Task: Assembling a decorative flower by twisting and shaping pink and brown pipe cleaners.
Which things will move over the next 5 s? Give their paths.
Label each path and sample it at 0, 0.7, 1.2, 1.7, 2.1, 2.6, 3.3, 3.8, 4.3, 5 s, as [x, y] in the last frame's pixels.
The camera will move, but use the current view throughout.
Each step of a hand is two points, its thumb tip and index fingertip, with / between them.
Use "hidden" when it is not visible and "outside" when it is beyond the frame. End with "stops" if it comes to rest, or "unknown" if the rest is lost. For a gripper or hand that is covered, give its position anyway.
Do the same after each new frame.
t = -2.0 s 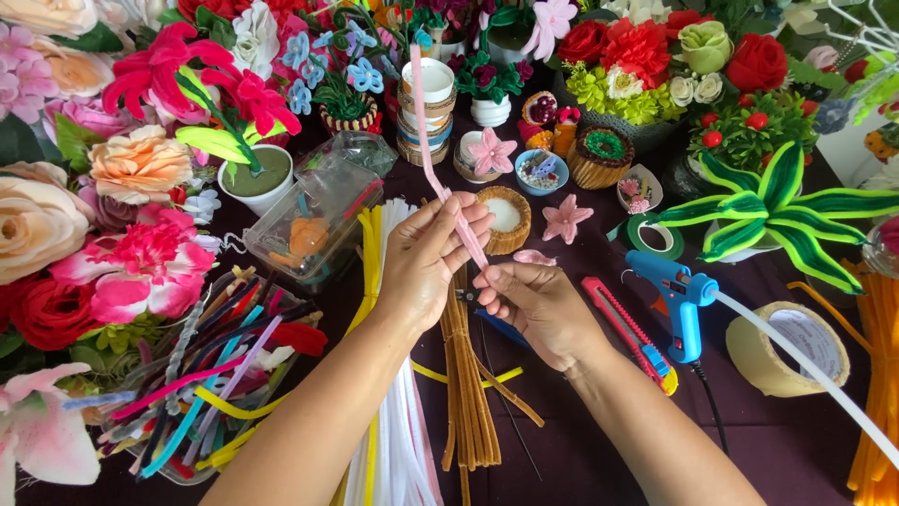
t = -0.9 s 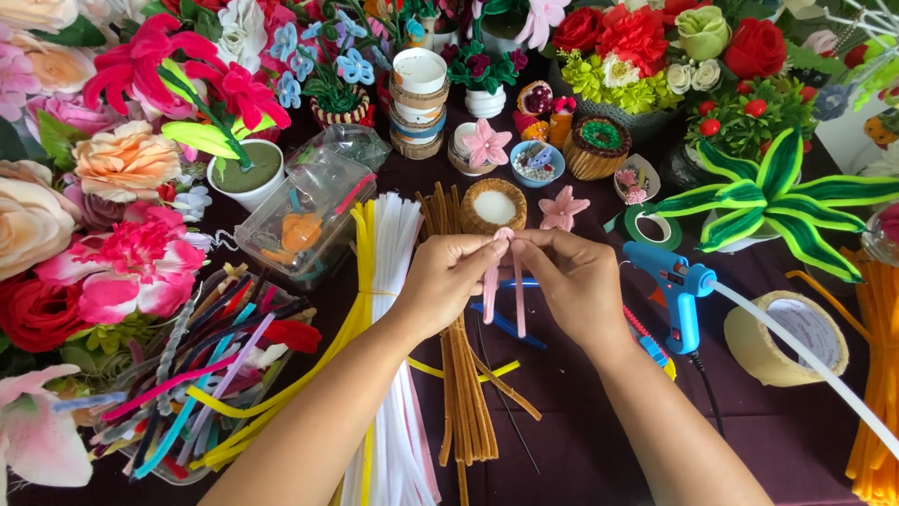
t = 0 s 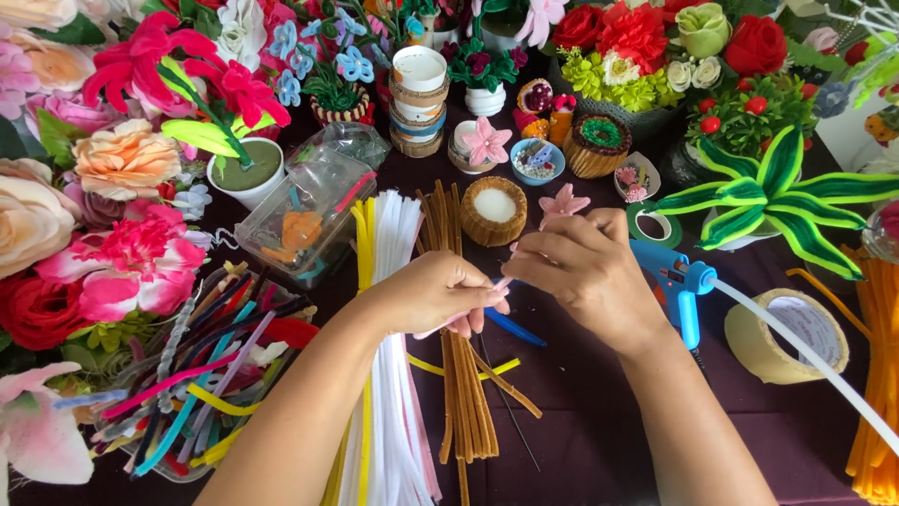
pink pipe cleaner: [500, 285] [476, 203] [452, 190] [480, 201] [438, 190] [432, 187] [436, 188] [422, 189] [435, 188] [515, 244]
left hand: [497, 295]/[504, 303] [490, 217]/[502, 210] [465, 210]/[481, 200] [489, 219]/[506, 206] [451, 199]/[465, 183] [444, 193]/[460, 186] [443, 195]/[464, 194] [430, 191]/[449, 186] [442, 195]/[463, 189] [511, 258]/[522, 246]
right hand: [518, 252]/[515, 268] [489, 251]/[483, 257] [491, 254]/[489, 258] [492, 250]/[488, 258] [487, 251]/[482, 247] [489, 255]/[491, 260] [488, 264]/[495, 266] [485, 255]/[464, 274] [503, 242]/[485, 254] [526, 227]/[528, 234]

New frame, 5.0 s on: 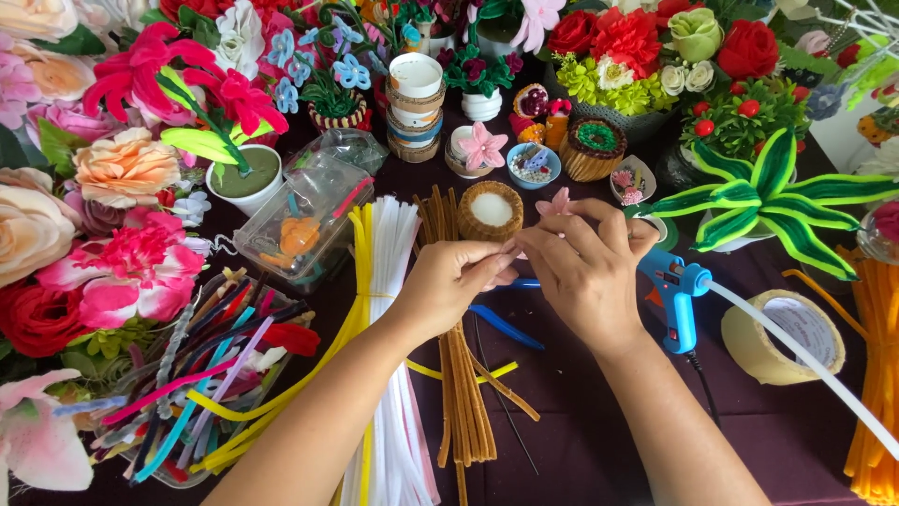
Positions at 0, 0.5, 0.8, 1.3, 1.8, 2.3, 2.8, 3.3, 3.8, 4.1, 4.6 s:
pink pipe cleaner: [511, 247] [505, 243] [499, 256] [492, 257] [502, 256] [500, 281] [509, 226] [479, 227] [439, 208] [498, 250] [502, 231]
left hand: [508, 262]/[518, 249] [502, 251]/[510, 240] [497, 240]/[507, 231] [502, 247]/[511, 235] [498, 259]/[506, 254] [491, 273]/[496, 279] [499, 233]/[502, 228] [488, 226]/[485, 220] [436, 185]/[450, 183] [506, 242]/[508, 229] [504, 245]/[514, 242]
right hand: [522, 231]/[525, 238] [523, 239]/[519, 233] [495, 251]/[496, 239] [496, 251]/[496, 239] [515, 251]/[504, 247] [514, 284]/[510, 289] [511, 238]/[510, 236] [489, 255]/[486, 247] [483, 276]/[478, 270] [510, 233]/[499, 228] [545, 226]/[535, 212]

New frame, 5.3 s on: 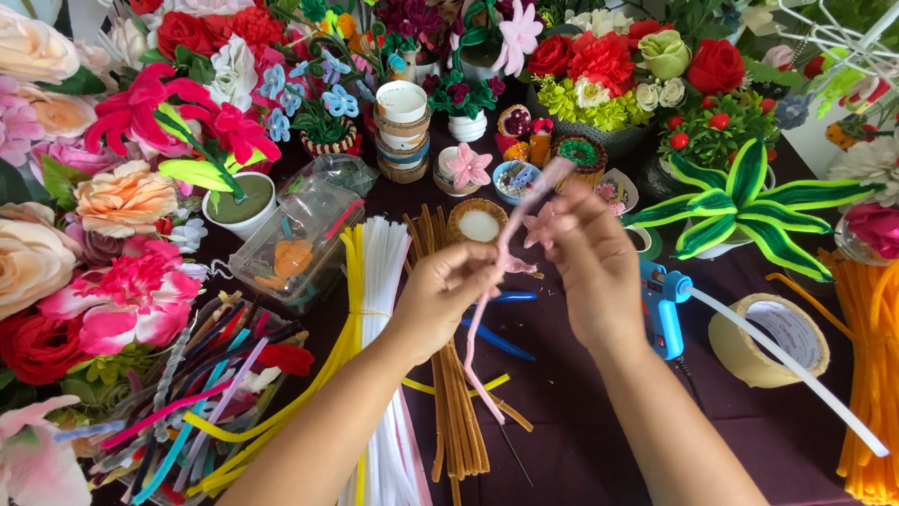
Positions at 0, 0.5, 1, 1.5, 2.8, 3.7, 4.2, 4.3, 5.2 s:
pink pipe cleaner: [500, 256] [508, 259] [494, 255] [398, 201] [418, 218] [446, 220] [426, 207] [425, 206] [414, 212]
left hand: [499, 277]/[505, 266] [501, 274]/[505, 266] [489, 268]/[498, 256] [406, 208]/[405, 192] [421, 216]/[429, 202] [459, 237]/[464, 216] [443, 227]/[448, 208] [444, 227]/[449, 209] [431, 223]/[436, 203]
right hand: [559, 216]/[560, 192] [498, 247]/[494, 252] [541, 227]/[510, 219] [462, 288]/[443, 289] [484, 269]/[483, 264] [451, 293]/[453, 296] [468, 278]/[466, 293] [464, 278]/[460, 293] [480, 263]/[467, 270]

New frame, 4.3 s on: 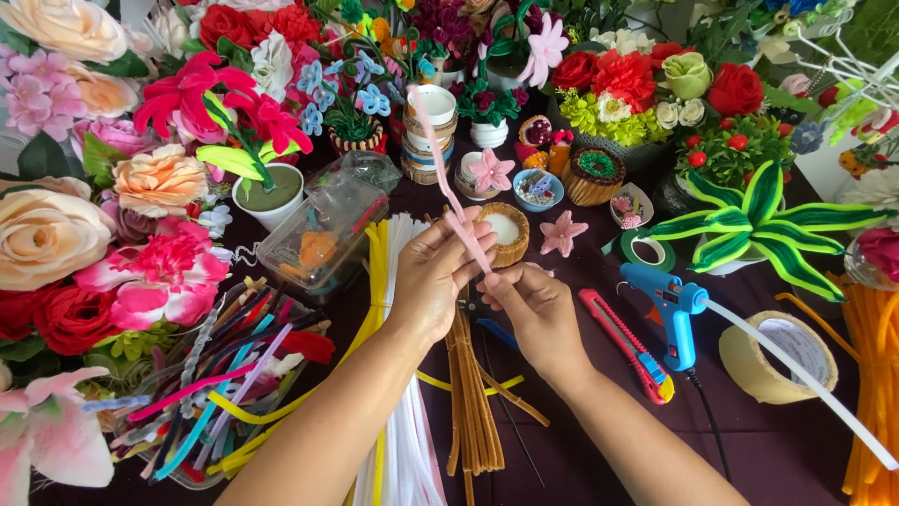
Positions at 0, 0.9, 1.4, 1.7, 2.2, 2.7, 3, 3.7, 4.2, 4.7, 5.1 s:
pink pipe cleaner: [455, 205] [445, 210] [447, 211] [451, 211] [514, 247] [514, 256] [516, 253] [456, 212] [454, 213] stops
left hand: [473, 226]/[477, 209] [461, 222]/[465, 203] [462, 221]/[468, 204] [465, 221]/[471, 205] [519, 267]/[527, 256] [519, 270]/[527, 259] [523, 273]/[530, 263] [470, 227]/[481, 214] [472, 222]/[481, 212] stops
right hand: [489, 277]/[484, 292] [506, 263]/[492, 270] [490, 274]/[475, 294] [489, 276]/[477, 297] [535, 247]/[525, 232] [511, 267]/[510, 261] [513, 261]/[513, 262] [509, 266]/[508, 262] [505, 279]/[512, 276] [503, 279]/[497, 283] [502, 276]/[495, 286]

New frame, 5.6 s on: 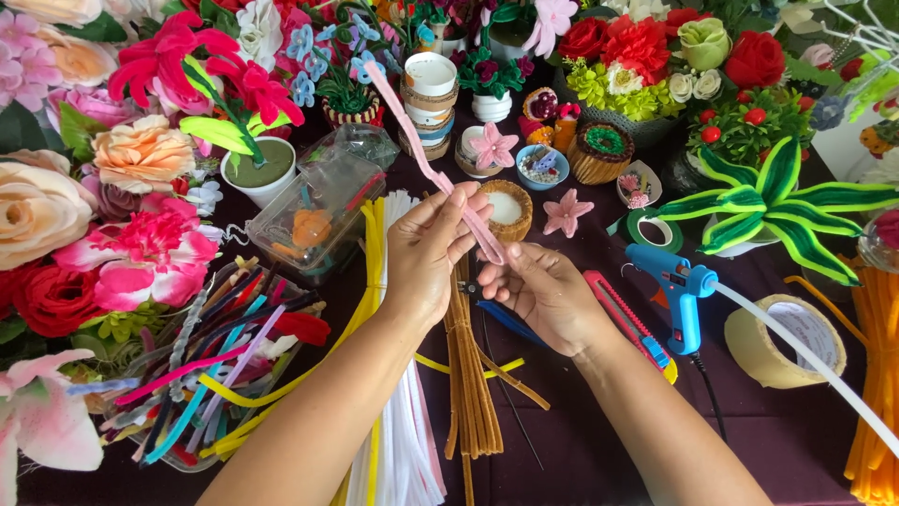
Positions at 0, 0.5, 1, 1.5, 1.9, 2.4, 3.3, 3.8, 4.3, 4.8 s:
pink pipe cleaner: [447, 186] [452, 187] [453, 189] [507, 228] [517, 253] [514, 250] [515, 279] [516, 300] [486, 235] [473, 224]
left hand: [462, 194]/[471, 180] [470, 199]/[478, 185] [467, 197]/[478, 186] [513, 242]/[523, 240] [525, 258]/[534, 234] [517, 250]/[527, 226] [532, 262]/[544, 247] [536, 281]/[550, 281] [486, 212]/[493, 195] [465, 206]/[476, 188]
right hand: [511, 248]/[487, 259] [498, 253]/[483, 281] [498, 256]/[485, 279] [553, 220]/[548, 208] [543, 219]/[538, 222] [517, 236]/[520, 226] [542, 233]/[533, 215] [539, 248]/[525, 244] [507, 247]/[492, 286] [521, 242]/[494, 248]

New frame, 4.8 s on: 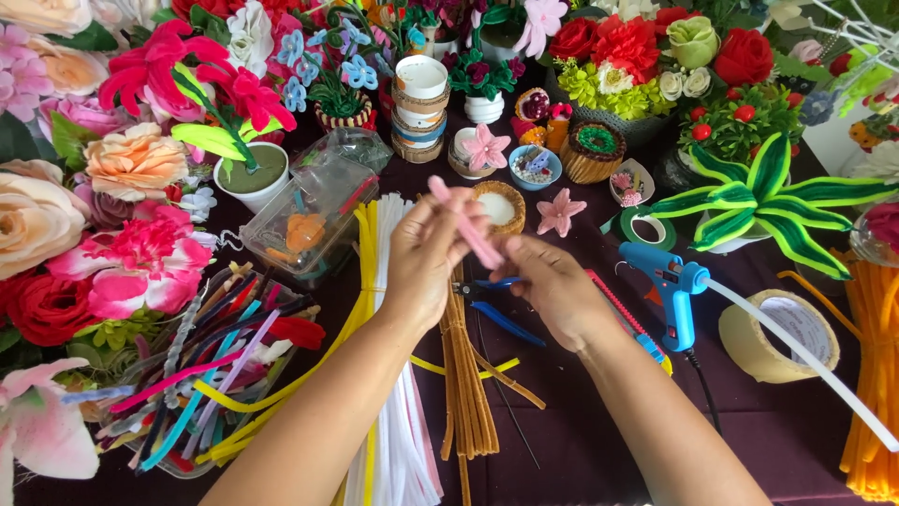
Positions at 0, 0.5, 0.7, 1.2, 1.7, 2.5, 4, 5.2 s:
pink pipe cleaner: [465, 225] [460, 228] [463, 230] [473, 238] [458, 220] [483, 225] [498, 241] [467, 234]
blue-handled wire cutters: [497, 302] [497, 302] [497, 302] [497, 302] [490, 320] [545, 300] [515, 302] [499, 318]
left hand: [456, 208]/[467, 189] [497, 226]/[499, 226] [490, 228]/[494, 242] [479, 238]/[474, 247] [480, 223]/[493, 228] [488, 225]/[510, 237] [500, 249]/[514, 263] [450, 203]/[485, 200]
right hand: [513, 242]/[487, 249] [532, 229]/[500, 226] [528, 230]/[498, 227] [522, 236]/[498, 238] [485, 303]/[495, 257] [548, 281]/[510, 275] [513, 283]/[499, 315] [492, 320]/[499, 281]

